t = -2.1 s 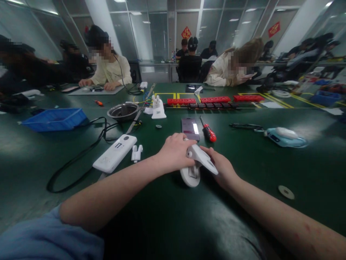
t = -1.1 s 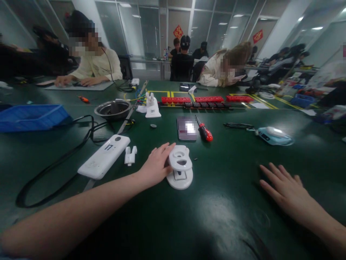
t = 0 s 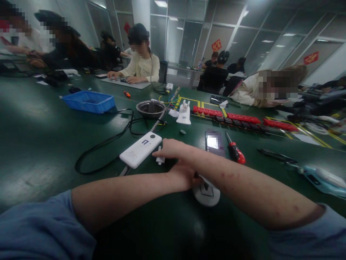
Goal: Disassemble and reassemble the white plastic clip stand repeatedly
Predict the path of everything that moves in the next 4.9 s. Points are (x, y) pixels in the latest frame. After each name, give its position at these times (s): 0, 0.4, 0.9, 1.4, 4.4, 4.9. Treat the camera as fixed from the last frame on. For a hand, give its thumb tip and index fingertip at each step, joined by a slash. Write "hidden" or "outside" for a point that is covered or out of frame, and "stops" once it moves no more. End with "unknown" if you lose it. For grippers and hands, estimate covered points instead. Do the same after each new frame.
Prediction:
white plastic clip base: (207, 191) (206, 184) (202, 183) (201, 181) (194, 174) (194, 174)
white forked plastic mount: (161, 156) (225, 145) (210, 158) (207, 153) (199, 155) (199, 155)
left hand: (202, 179)/(202, 163) (204, 183)/(209, 161) (205, 182)/(211, 164) (207, 181)/(211, 163) unknown
right hand: (156, 148)/(161, 149) (218, 141)/(216, 139) (210, 149)/(205, 151) (208, 151)/(210, 153) unknown

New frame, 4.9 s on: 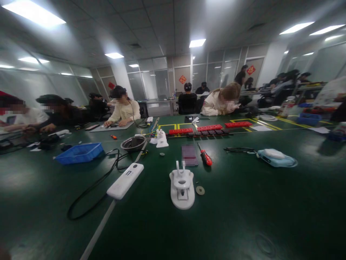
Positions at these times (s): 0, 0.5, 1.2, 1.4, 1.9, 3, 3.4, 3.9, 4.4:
white plastic clip base: (182, 189) (182, 189) (183, 174) (183, 177) (184, 181) stops
white forked plastic mount: (181, 170) (181, 170) (181, 159) stops
metal washer: (200, 191) (200, 191) (191, 149) (181, 163) hidden hidden hidden hidden hidden
small screw: (198, 183) (198, 183) hidden hidden hidden (202, 170) (185, 172) hidden hidden

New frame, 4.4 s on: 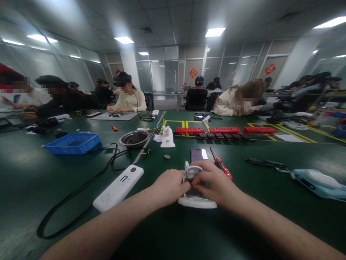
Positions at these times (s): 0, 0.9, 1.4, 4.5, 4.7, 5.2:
white plastic clip base: (195, 191) (197, 189) (196, 186) (197, 183) (196, 182) (194, 185)
white forked plastic mount: (189, 165) (190, 166) (188, 166) (184, 168) (180, 170) (175, 178)
red and black screwdriver: (222, 168) (222, 168) (225, 169) hidden (264, 243) (278, 205)
left hand: (188, 182)/(186, 187) (197, 189)/(198, 178) (196, 188)/(196, 180) (193, 184)/(197, 179) (196, 185)/(200, 177) (194, 182)/(192, 176)
right hand: (196, 184)/(195, 186) (196, 184)/(190, 161) (219, 165)/(222, 155) unknown

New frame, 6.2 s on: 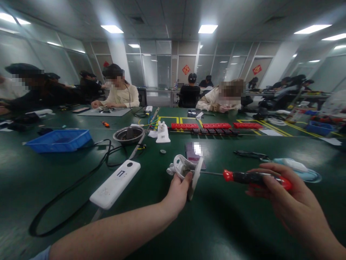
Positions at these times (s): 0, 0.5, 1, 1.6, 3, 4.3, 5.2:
white plastic clip base: (189, 173) (190, 173) (190, 173) (192, 174) (198, 177) (209, 200) (202, 214)
white forked plastic mount: (170, 170) (171, 169) (171, 168) (172, 168) hidden (196, 167) (201, 175)
red and black screwdriver: (252, 178) (256, 183) (253, 185) (258, 189) hidden (229, 170) (210, 160)
left hand: (190, 171)/(188, 166) (191, 171)/(190, 166) (191, 171)/(189, 167) (192, 172)/(190, 166) (187, 168)/(194, 168) (203, 190)/(205, 183) unknown
right hand: (267, 176)/(263, 167) (271, 180)/(269, 160) (282, 179)/(268, 160) (259, 189)/(253, 182) unknown

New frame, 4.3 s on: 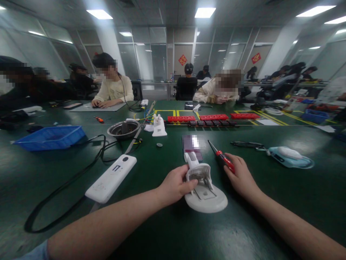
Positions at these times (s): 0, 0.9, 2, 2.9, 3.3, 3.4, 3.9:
white plastic clip base: (203, 190) (196, 203) (291, 198) (300, 204) (292, 209) (292, 209) (275, 207)
white forked plastic mount: (191, 159) (197, 166) (295, 169) (308, 169) (211, 182) (181, 176) (129, 187)
red and black screwdriver: (225, 160) (206, 152) stops
right hand: (225, 165)/(225, 154) (187, 172)/(192, 163) (283, 169)/(286, 165) (284, 167)/(296, 152) (201, 172)/(202, 167) (173, 170)/(178, 168) (263, 195)/(256, 189)

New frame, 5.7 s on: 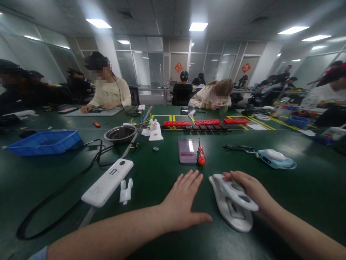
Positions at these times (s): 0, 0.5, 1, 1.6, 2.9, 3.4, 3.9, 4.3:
white plastic clip base: (232, 201) (183, 196) (182, 189) (177, 190) (177, 192) (177, 203) (177, 194) (181, 198)
white forked plastic mount: (126, 191) (126, 191) (126, 191) (126, 191) (126, 191) (126, 191) (140, 164) (199, 169)
left hand: (212, 223)/(203, 177) (177, 198)/(174, 173) (181, 185)/(177, 158) (170, 185)/(167, 164) (174, 189)/(171, 168) (172, 187)/(174, 171) (172, 192)/(171, 174) (174, 198)/(176, 172)
right hand: (229, 171)/(226, 178) (184, 165)/(182, 166) (197, 167)/(189, 167) (197, 175)/(200, 183) (195, 186)/(193, 185) (134, 174)/(136, 175) (129, 165)/(132, 158) (187, 153)/(186, 161)

